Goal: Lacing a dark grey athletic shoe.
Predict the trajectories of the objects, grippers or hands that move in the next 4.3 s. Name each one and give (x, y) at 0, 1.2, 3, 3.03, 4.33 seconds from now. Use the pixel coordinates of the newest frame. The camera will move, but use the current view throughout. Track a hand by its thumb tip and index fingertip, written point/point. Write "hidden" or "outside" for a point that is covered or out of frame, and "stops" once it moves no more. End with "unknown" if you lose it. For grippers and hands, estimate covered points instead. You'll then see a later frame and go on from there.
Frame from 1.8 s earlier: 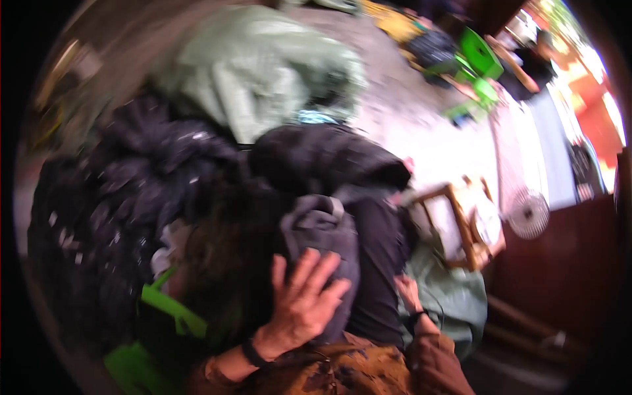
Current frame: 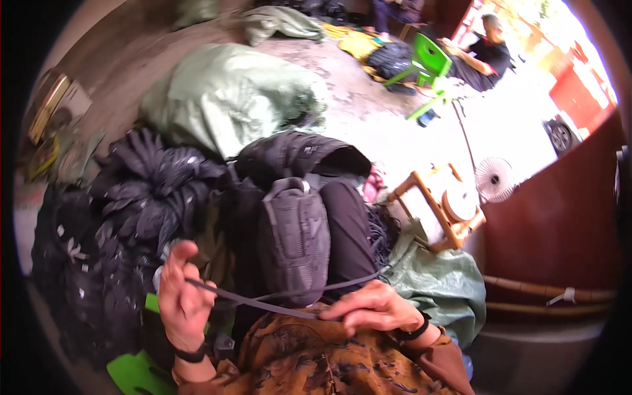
dark grey athletic shoe: (296, 242) (296, 242) (303, 233) (304, 233) (307, 227)
dark grey flat shoelace: (267, 307) hidden (297, 259) stops
right hand: (343, 320)/(327, 305) (534, 230)/(532, 228) (318, 261)/(321, 259) (318, 260)/(321, 259) (306, 244)/(311, 254)

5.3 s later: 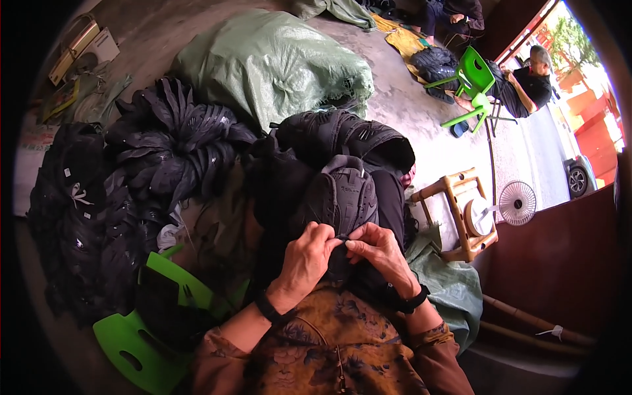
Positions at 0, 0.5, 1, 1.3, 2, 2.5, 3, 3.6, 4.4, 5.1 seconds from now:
dark grey athletic shoe: (343, 212) (338, 221) (338, 221) (338, 221) (338, 221) (347, 224) (344, 222) (342, 221) (337, 219) (326, 210)
dark grey flat shoelace: (344, 243) (329, 235) (339, 238) (338, 239) (347, 236) (349, 239) (344, 239) (336, 240) (334, 240) hidden
left hand: (334, 240)/(328, 232) (122, 224)/(132, 218) (42, 257)/(40, 243) (36, 274)/(38, 264) (316, 219)/(317, 208) (321, 233)/(317, 226) (322, 243)/(327, 233) (317, 242)/(316, 237) (312, 243)/(311, 242) (315, 251)/(316, 247)
right hand: (347, 242)/(349, 240) (475, 232)/(470, 225) (542, 269)/(541, 265) (562, 286)/(563, 280) (383, 230)/(378, 222) (375, 246)/(375, 241) (366, 241)/(367, 244) (357, 242)/(361, 240) (352, 244)/(355, 241) (349, 242)/(345, 226)

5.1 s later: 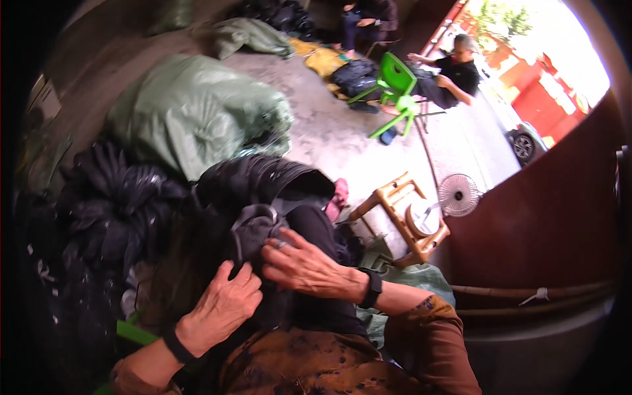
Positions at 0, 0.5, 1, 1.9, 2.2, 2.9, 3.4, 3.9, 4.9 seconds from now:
dark grey athletic shoe: (259, 255) (274, 265) (275, 262) (275, 257) (271, 259) (274, 265) (274, 264) (270, 262) (275, 271)
dark grey flat shoelace: hidden hidden (308, 293) (306, 290) (296, 284) (307, 262) (298, 271) (270, 284) (342, 249)
left hand: (249, 301)/(248, 297) (256, 295)/(254, 294) (250, 290)/(252, 288) (262, 288)/(263, 289) (256, 288)/(256, 285) (255, 280)/(254, 278) (255, 286)/(255, 284) (254, 278)/(252, 274) (256, 269)/(267, 264)
right hand: (282, 284)/(272, 271) (293, 296)/(295, 284) (295, 274)/(298, 271) (292, 275)/(297, 273) (312, 228)/(307, 227) (404, 208)/(400, 203) (320, 256)/(310, 251) (279, 288)/(272, 285) (500, 156)/(494, 153)

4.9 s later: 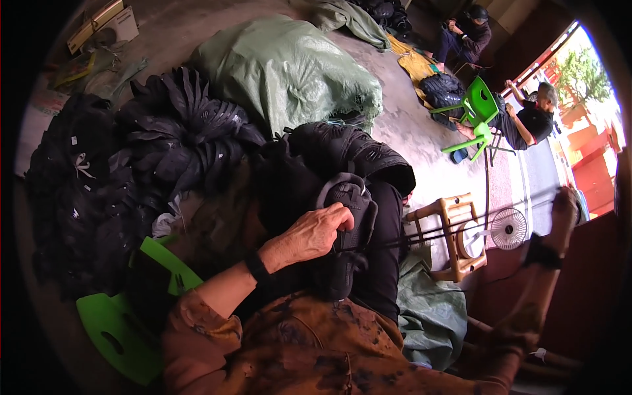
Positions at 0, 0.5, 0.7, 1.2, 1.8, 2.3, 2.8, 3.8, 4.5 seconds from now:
dark grey athletic shoe: (346, 235) (340, 232) (342, 233) (341, 231) (336, 226) (337, 231) (328, 230) (343, 232) (343, 232)
dark grey flat shoelace: (395, 241) (363, 243) (356, 249) (410, 195) (380, 221) (361, 243) (362, 234) (480, 206) (338, 231)
left hand: (334, 226)/(346, 225) (335, 271)/(336, 226) (340, 279)/(330, 224) (337, 275)/(331, 220) (349, 263)/(352, 254) (344, 265)/(341, 268) (330, 287)/(339, 275) (391, 229)/(392, 207) (224, 131)/(238, 121)
right hand: (551, 203)/(547, 198) (420, 216)/(411, 222) (380, 242)/(377, 252) (481, 117)/(472, 108) (493, 191)/(485, 191) (386, 244)/(382, 240) (375, 191)/(365, 191) (608, 146)/(587, 112) (566, 236)/(564, 227)

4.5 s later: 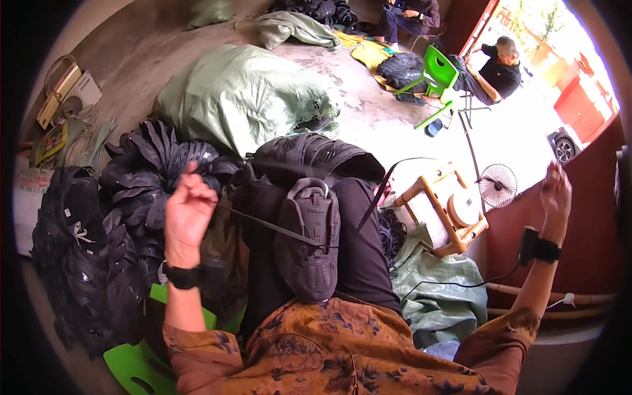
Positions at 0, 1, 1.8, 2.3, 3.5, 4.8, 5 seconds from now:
dark grey flat shoelace: (301, 238) (313, 254) (312, 257) (317, 256) (362, 259) (364, 192) (381, 208)
left hand: (184, 176)/(193, 163) (147, 254)/(149, 250) (293, 255)/(290, 254) (297, 260)/(295, 258) (321, 252)/(329, 241) (324, 247)/(330, 216) (327, 245)/(334, 215)
right hand: (560, 172)/(555, 164) (340, 251)/(341, 253) (334, 252)/(337, 252) (335, 252)/(334, 240) (480, 159)/(480, 161) (403, 145)/(397, 146) (484, 108)/(484, 97)

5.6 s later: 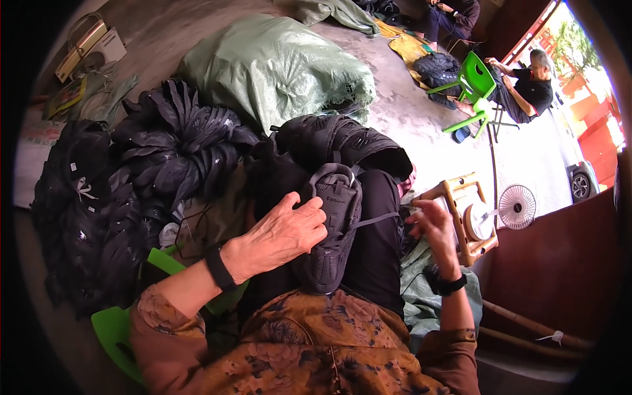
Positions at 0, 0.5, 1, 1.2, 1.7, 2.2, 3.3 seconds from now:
dark grey flat shoelace: (360, 224) (340, 235) (370, 224) (382, 222) (365, 225) (374, 222) (409, 218)
left hand: (308, 246)/(314, 232) (316, 233)/(308, 230) (334, 242)/(329, 227) (326, 242)/(325, 234) (329, 227)/(324, 221) (328, 249)/(324, 234) (317, 237)/(325, 233)
right hand: (419, 210)/(417, 205) (353, 233)/(345, 229) (431, 184)/(424, 184) (500, 170)/(491, 168) (328, 232)/(324, 234) (442, 186)/(442, 188) (609, 159)/(606, 146)

